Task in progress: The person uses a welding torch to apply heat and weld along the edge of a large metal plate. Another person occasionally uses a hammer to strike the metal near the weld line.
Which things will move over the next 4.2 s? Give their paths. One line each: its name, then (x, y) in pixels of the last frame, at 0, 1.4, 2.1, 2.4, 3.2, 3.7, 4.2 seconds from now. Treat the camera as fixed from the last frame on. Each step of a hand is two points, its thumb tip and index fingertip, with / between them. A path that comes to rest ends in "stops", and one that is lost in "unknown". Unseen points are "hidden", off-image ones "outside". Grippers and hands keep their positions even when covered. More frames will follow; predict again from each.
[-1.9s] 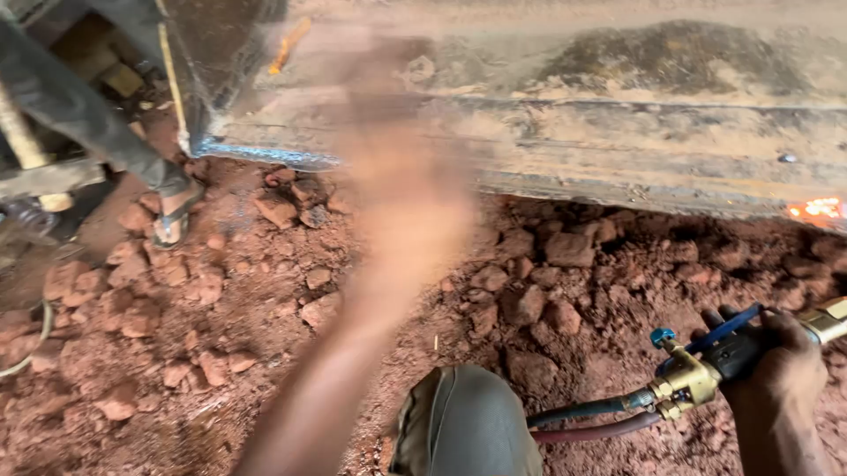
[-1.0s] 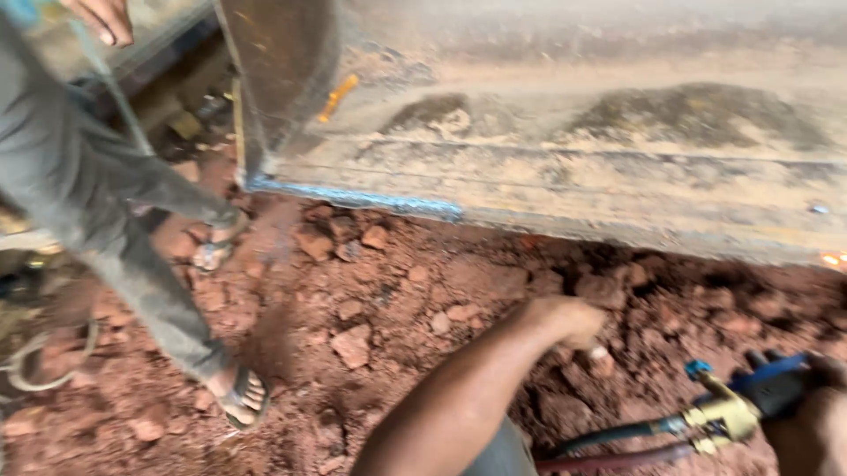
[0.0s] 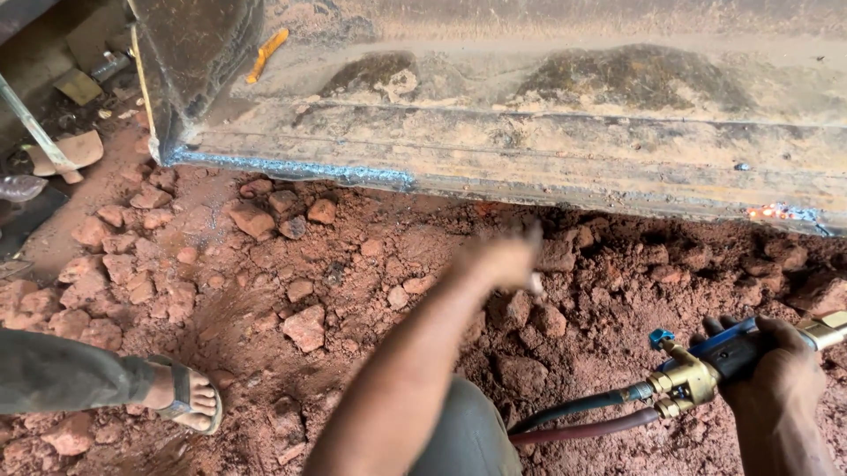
brass gas torch with black grip and hoses: (741, 353) (743, 354) (748, 357) (749, 356) (747, 357) (768, 364) (766, 358)
left hand: (518, 270)/(515, 253) (550, 262)/(556, 255) (555, 301)/(548, 281) (556, 303)/(549, 282) (560, 297)/(561, 268) (600, 302)/(589, 277) (718, 204)/(662, 189)
right hand: (767, 323)/(761, 321) (762, 326)/(756, 317) (768, 328)/(763, 321) (769, 325)/(763, 319) (768, 327)/(765, 322) (791, 326)/(771, 317) (795, 326)/(765, 314)

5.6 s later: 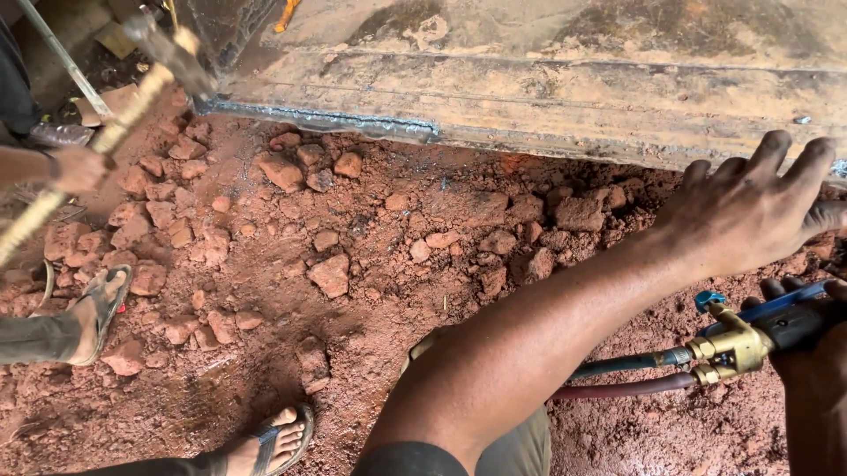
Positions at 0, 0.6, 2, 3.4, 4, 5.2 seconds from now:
brass gas torch with black grip and hoses: (794, 327) (794, 327) (786, 328) (785, 328) (784, 328) (736, 286)
left hand: (837, 217)/(824, 139) (833, 219)/(817, 139) (823, 219)/(803, 154) (808, 216)/(786, 143) (801, 213)/(779, 136) (22, 231)/outside
right hand: outside/(814, 284) (832, 295)/(794, 285) (820, 288)/(778, 285) (818, 294)/(783, 286) (824, 294)/(781, 289) (755, 263)/(764, 254)

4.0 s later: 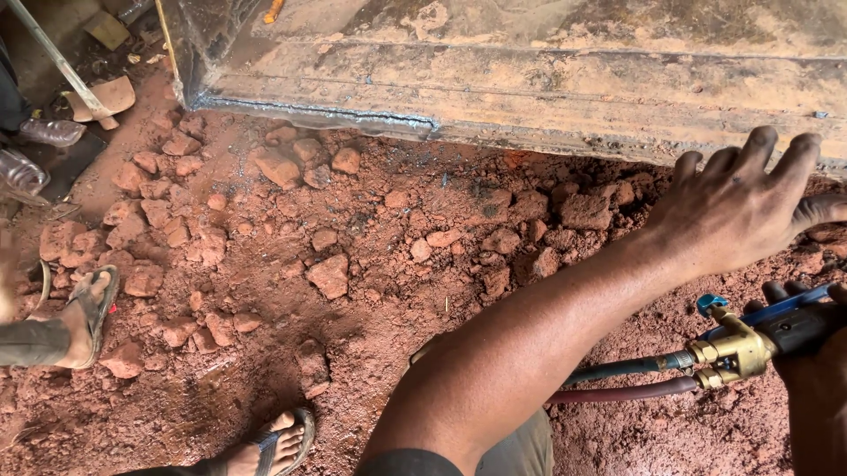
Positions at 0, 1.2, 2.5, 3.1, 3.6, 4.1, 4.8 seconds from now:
brass gas torch with black grip and hoses: (798, 331) (751, 289) (515, 167) (267, 174) (199, 219) (222, 223) (284, 192)
left hand: (826, 218)/(803, 134) (6, 240)/outside (328, 397)/(318, 393) (283, 403)/(274, 402) unknown
right hand: (842, 296)/(795, 290) (772, 266)/(781, 256) (499, 144)/(522, 121) (242, 163)/(254, 151) (172, 229)/(188, 223) (202, 235)/(208, 225) (266, 206)/(270, 203)

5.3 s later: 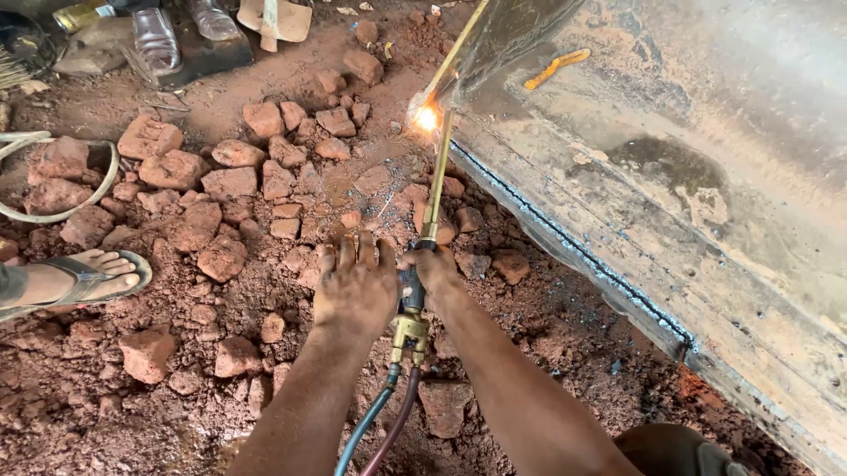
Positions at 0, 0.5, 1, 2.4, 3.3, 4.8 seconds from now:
left hand: (381, 282)/(383, 237) (370, 280)/(378, 231) (382, 285)/(375, 234) (375, 281)/(377, 230) (381, 282)/(379, 230) (376, 277)/(350, 231)

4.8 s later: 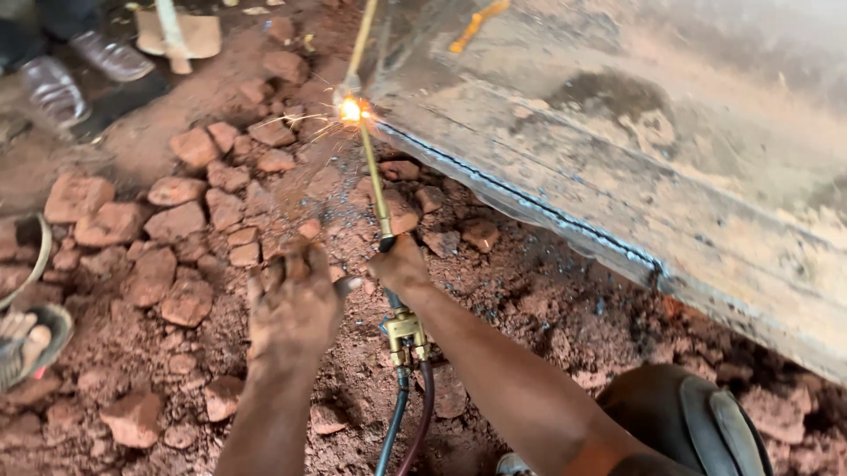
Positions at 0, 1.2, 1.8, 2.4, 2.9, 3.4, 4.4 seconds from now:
left hand: (345, 282)/(309, 242) (332, 275)/(295, 237) (339, 267)/(303, 230) (335, 276)/(306, 229) (343, 268)/(305, 226) (343, 265)/(305, 226) (328, 278)/(286, 244)
right hand: (376, 267)/(376, 261) (369, 262)/(372, 261) (377, 264)/(379, 259) (377, 264)/(381, 257) (378, 265)/(382, 258) (380, 265)/(383, 263) (373, 237)/(382, 217)

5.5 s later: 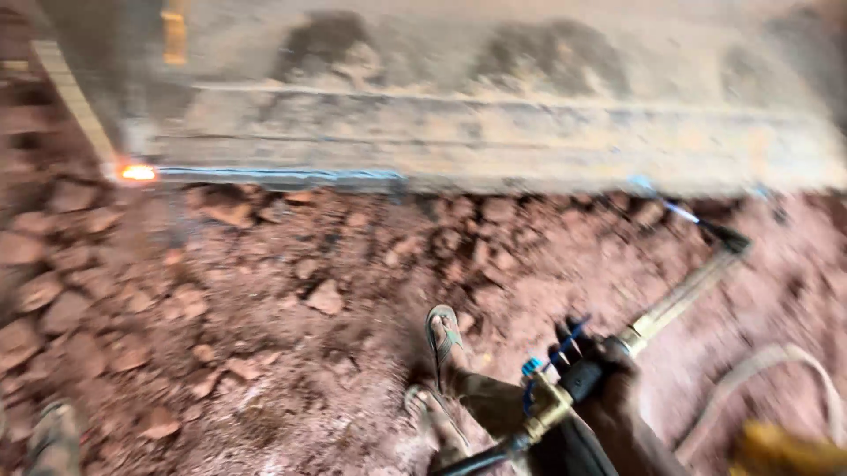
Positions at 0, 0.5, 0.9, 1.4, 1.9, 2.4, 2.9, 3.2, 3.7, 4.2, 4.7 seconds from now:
brass gas torch with black grip and hoses: (596, 368) (652, 444) (706, 411) (674, 331) (604, 258) (604, 241) (600, 242) (600, 240) (605, 241) stops
right hand: (600, 348)/(592, 339) (656, 427)/(628, 400) (719, 382)/(703, 363) (671, 322)/(667, 310) (609, 252)/(604, 234) (611, 234)/(607, 213) (608, 232)/(607, 213) (609, 229)/(608, 209) (613, 228)/(612, 216) stops

